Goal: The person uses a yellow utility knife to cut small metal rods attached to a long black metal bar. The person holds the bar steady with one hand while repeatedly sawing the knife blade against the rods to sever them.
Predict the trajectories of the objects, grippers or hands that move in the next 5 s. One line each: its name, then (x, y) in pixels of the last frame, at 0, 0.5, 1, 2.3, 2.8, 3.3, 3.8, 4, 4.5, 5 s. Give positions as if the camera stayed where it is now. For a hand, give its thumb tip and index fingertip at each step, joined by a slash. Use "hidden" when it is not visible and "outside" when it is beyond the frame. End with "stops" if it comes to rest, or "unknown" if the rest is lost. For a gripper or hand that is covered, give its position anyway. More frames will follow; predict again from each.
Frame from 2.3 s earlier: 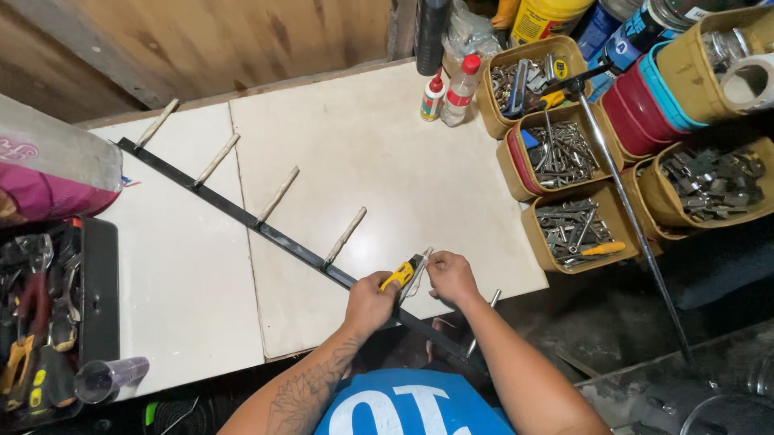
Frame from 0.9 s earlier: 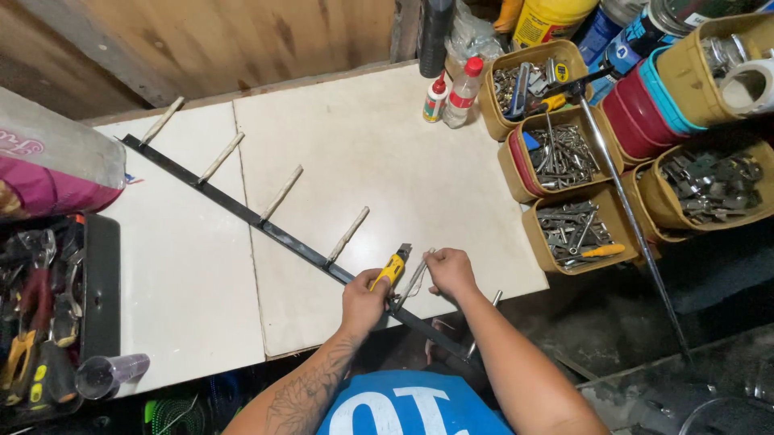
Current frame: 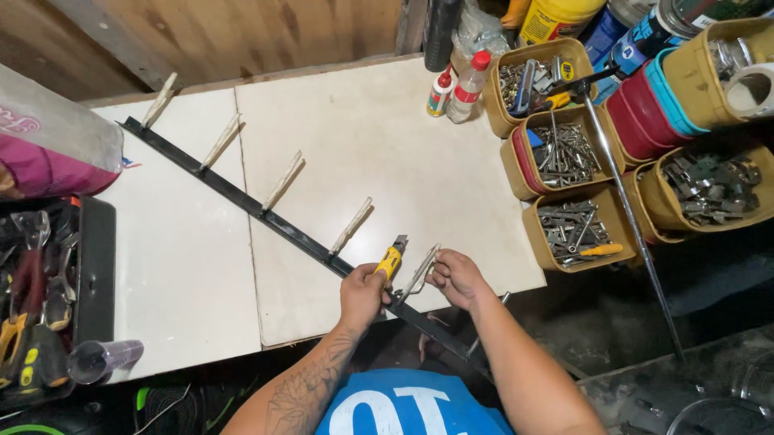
yellow utility knife: (391, 260) (391, 262) (397, 267) (425, 258) (428, 259) (424, 262) (416, 272) stops
left hand: (384, 271)/(384, 269) (383, 273)/(383, 271) (393, 276)/(387, 269) (416, 281)/(416, 259) (414, 289)/(416, 259) (410, 295)/(411, 265) (400, 296)/(406, 274) (395, 295)/(404, 273) (396, 289)/(407, 273) (400, 287)/(409, 274)

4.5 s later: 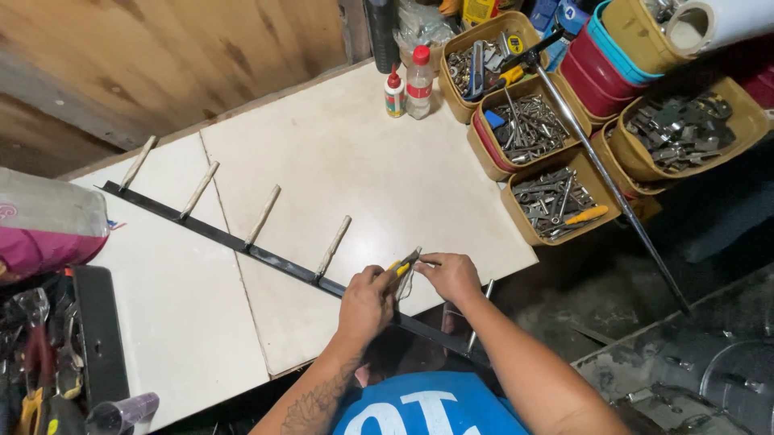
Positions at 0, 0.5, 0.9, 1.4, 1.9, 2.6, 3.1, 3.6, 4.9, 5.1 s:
left hand: (388, 295)/(395, 277) (390, 292)/(396, 278) (388, 293)/(397, 277) (393, 278)/(395, 262) (393, 281)/(395, 266) (390, 277)/(389, 261) (389, 272)/(387, 257) (391, 277)/(387, 263) (405, 288)/(387, 279) (402, 281)/(385, 276)
right hand: (418, 267)/(421, 258) (418, 267)/(421, 258) (419, 266)/(421, 258) (418, 264)/(420, 258) (419, 267)/(418, 259) (419, 266)/(419, 259) (420, 266)/(418, 258) (419, 266)/(418, 258) (418, 251)/(420, 253) (417, 249)/(420, 253)

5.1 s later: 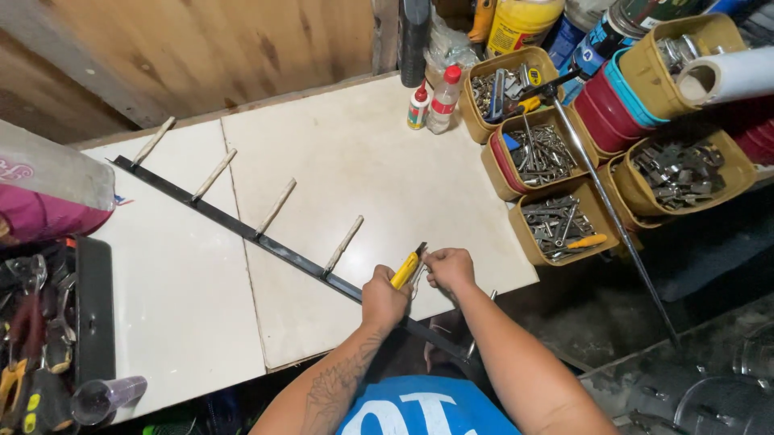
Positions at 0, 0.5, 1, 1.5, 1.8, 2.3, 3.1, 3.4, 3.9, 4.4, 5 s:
yellow utility knife: (406, 268) (396, 269) (384, 269) (381, 290) (376, 292) (371, 290) (374, 290) (370, 291) (379, 285) (384, 284) (386, 282)
left hand: (410, 287)/(394, 281) (401, 283)/(389, 270) (383, 280)/(380, 278) (379, 302)/(377, 297) (374, 307)/(370, 299) (368, 308)/(367, 300) (371, 310)/(370, 301) (367, 312)/(368, 304) (379, 302)/(380, 293) (387, 301)/(387, 294) (387, 299)/(387, 292)
right hand: (425, 257)/(427, 262) (436, 261)/(435, 258) (422, 265)/(426, 259) (421, 273)/(426, 266) (423, 270)/(422, 265) (416, 275)/(417, 258) (418, 261)/(413, 253) (409, 266)/(404, 265) (401, 293)/(403, 291) (403, 285)/(402, 284) (407, 291)/(403, 283)

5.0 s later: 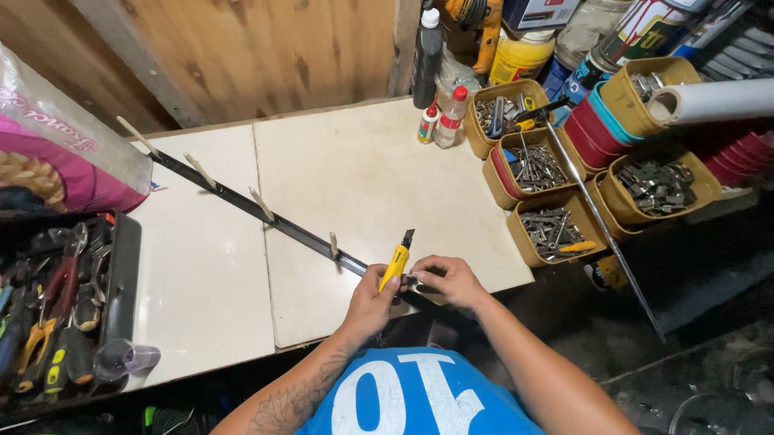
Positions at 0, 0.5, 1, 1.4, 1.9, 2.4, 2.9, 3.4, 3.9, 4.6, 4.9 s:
yellow utility knife: (397, 262) (395, 262) (411, 263) (415, 263) (420, 265) (418, 267) (410, 273) (408, 275) (398, 281) (401, 278) (410, 266)
long black metal bar with rods: (302, 237) (300, 236) (300, 242) (310, 246) (325, 244) (348, 228) (366, 197) (369, 200) (379, 193) (356, 218) (294, 249)
left hand: (397, 276)/(396, 273) (395, 275)/(393, 271) (417, 282)/(401, 260) (418, 282)/(405, 277) (423, 284)/(409, 279) (422, 288)/(411, 282) (415, 294)/(406, 285) (415, 294)/(403, 292) (406, 302)/(397, 297) (407, 298)/(397, 292) (411, 286)/(404, 277)
right hand: (414, 276)/(411, 268) (411, 264)/(413, 263) (417, 264)/(415, 265) (418, 271)/(431, 272) (433, 268)/(438, 264) (430, 238)/(415, 237) (421, 288)/(421, 281) (410, 289)/(409, 288) (422, 276)/(414, 268) (417, 279)/(413, 277) (463, 261)/(453, 255)

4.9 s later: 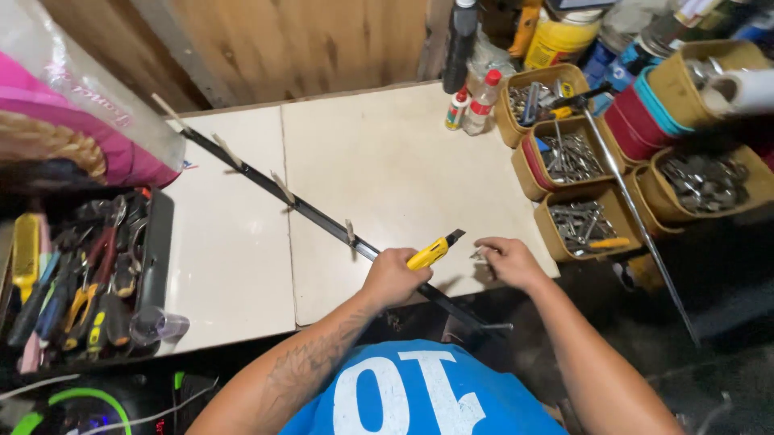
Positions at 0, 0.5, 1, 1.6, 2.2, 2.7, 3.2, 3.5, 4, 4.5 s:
yellow utility knife: (432, 253) (433, 246) (393, 275) (306, 434) (319, 425) outside outside outside outside outside
long black metal bar with rods: (322, 221) (294, 262) (361, 274) (410, 267) (293, 336) outside stops
left hand: (432, 272)/(425, 263) (432, 270)/(428, 261) (400, 293)/(392, 292) outside outside outside outside outside outside outside
right hand: (485, 250)/(476, 244) (560, 336)/(550, 337) (508, 281)/(510, 287) (516, 268)/(515, 281) (474, 310)/(459, 325) (390, 367)/(393, 388) (357, 400)/(350, 402) outside/(334, 429) outside/(346, 407) outside

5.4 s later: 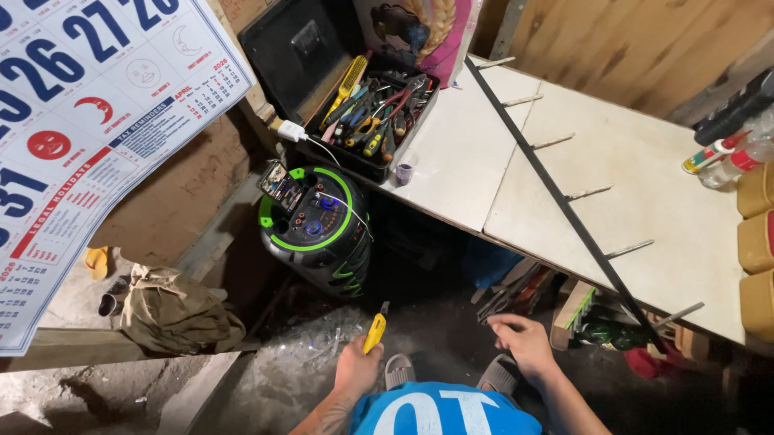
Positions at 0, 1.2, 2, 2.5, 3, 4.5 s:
yellow utility knife: (375, 330) (351, 351) (418, 306) (419, 316) (420, 321) (462, 318)
left hand: (378, 344)/(374, 343) (354, 363)/(349, 363) (415, 320)/(419, 318) (413, 334)/(410, 316) (427, 349)/(411, 322) (323, 385)/(330, 387)
right hand: (495, 325)/(489, 322) (474, 318)/(463, 317) (440, 346)/(438, 339) (437, 343)/(437, 346) (444, 337)/(425, 345) (455, 308)/(435, 310)

